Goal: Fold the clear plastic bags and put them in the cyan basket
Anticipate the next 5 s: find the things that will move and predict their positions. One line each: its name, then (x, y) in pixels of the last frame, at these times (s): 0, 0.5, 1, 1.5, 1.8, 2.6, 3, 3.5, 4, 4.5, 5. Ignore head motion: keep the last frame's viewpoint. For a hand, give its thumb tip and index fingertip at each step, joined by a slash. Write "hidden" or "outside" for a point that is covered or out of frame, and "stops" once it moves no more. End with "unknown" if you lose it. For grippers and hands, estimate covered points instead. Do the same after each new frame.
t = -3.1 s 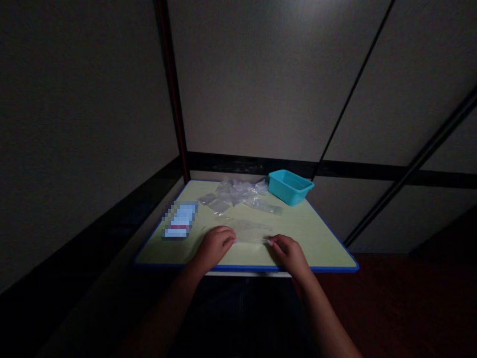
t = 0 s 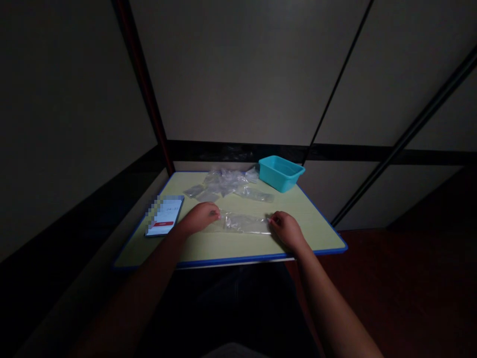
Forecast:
left hand: (220, 217)/(219, 218) (222, 213)/(221, 217) (223, 211)/(223, 214) (222, 210)/(221, 214) (221, 211)/(221, 214) (222, 210)/(222, 212) (223, 206)/(224, 202) (251, 255)/(260, 224) (251, 250)/(253, 220) (250, 251)/(253, 222) (249, 255)/(252, 221)
right hand: (271, 220)/(271, 223) (271, 220)/(272, 223) (273, 221)/(272, 223) (273, 221)/(272, 221) (277, 219)/(272, 216) (278, 226)/(273, 217) (279, 226)/(272, 215) (278, 225)/(270, 215) (277, 225)/(268, 214) (270, 220)/(268, 208) (253, 236)/(256, 219)

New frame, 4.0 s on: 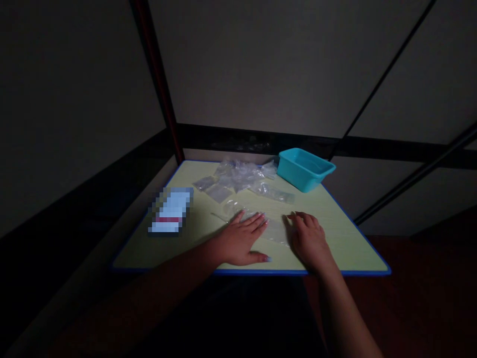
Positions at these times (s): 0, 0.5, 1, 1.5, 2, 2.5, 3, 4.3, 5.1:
left hand: (269, 262)/(271, 224) (268, 262)/(271, 226) (266, 267)/(269, 224) (267, 262)/(270, 225) (260, 232)/(266, 219) (259, 231)/(264, 215) (284, 277)/(280, 234) (287, 248)/(278, 222) (229, 225)/(228, 219)
right hand: (298, 232)/(288, 217) (293, 227)/(290, 211) (271, 244)/(274, 223) (285, 244)/(297, 223) (283, 260)/(282, 234) (283, 260)/(284, 234) (296, 250)/(294, 224) (282, 244)/(283, 222) unknown

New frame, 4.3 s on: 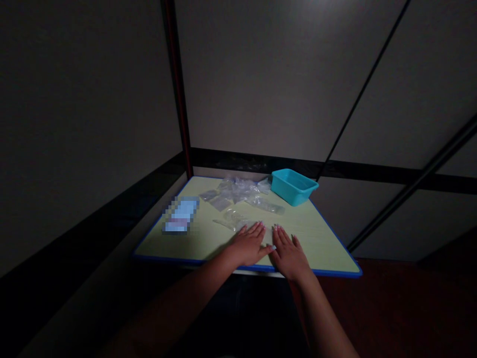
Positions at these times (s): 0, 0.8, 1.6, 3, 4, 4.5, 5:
left hand: (273, 248)/(268, 228) (227, 230)/(227, 225) (219, 225)/(220, 223) (218, 219)/(215, 221) (280, 261)/(276, 234) (270, 250)/(268, 230) (251, 232)/(251, 218)

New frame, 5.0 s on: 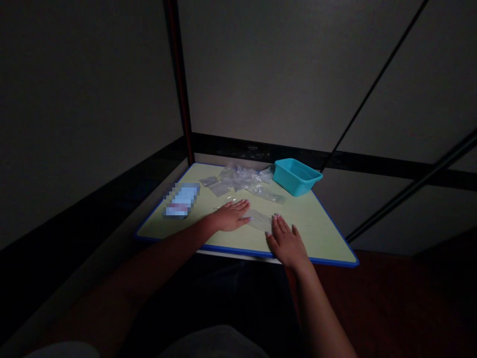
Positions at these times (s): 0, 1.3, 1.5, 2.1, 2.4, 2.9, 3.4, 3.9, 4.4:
left hand: (251, 220)/(251, 206) (270, 235)/(269, 217) (257, 227)/(258, 212) (240, 215)/(240, 201) (278, 234)/(278, 215) (259, 225)/(260, 211) (241, 215)/(241, 202) (246, 219)/(250, 204) (241, 217)/(246, 203)

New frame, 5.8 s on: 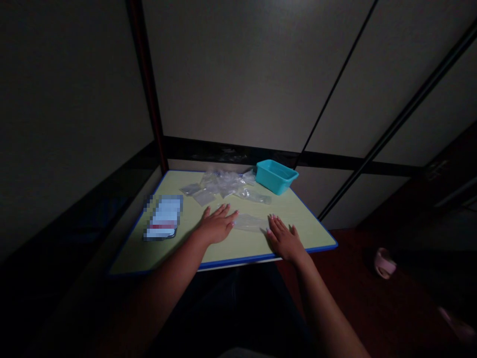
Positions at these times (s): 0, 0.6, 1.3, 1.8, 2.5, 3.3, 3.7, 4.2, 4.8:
left hand: (232, 224)/(238, 212) (235, 224)/(235, 209) (234, 224)/(234, 210) (242, 232)/(247, 216) (242, 233)/(246, 218) (244, 235)/(248, 218) (246, 239)/(250, 220) stops
right hand: (269, 231)/(270, 217) (250, 229)/(253, 215) (270, 232)/(272, 218) (269, 232)/(272, 218) (267, 221)/(274, 223) (272, 223)/(276, 229) (274, 221)/(276, 227) (275, 219)/(274, 217) (275, 226)/(274, 218)

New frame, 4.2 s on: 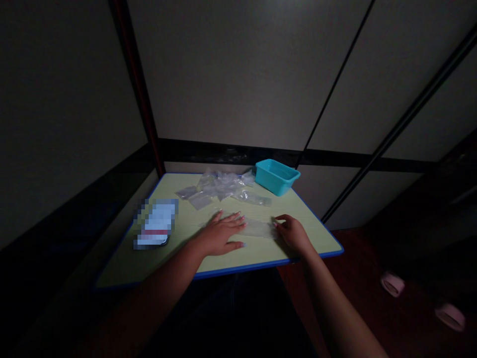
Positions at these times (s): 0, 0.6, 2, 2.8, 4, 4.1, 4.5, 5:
left hand: (243, 247)/(249, 226) (243, 246)/(249, 227) (241, 244)/(248, 228) (242, 245)/(248, 228) (242, 245)/(249, 227) (242, 244)/(248, 227) (243, 244)/(248, 224) (250, 232)/(251, 223)
right hand: (275, 223)/(274, 220) (275, 230)/(274, 222) (270, 226)/(275, 230) (274, 223)/(277, 212) (273, 237)/(270, 227) (272, 236)/(270, 227) (275, 231)/(273, 224) (275, 232)/(274, 222)

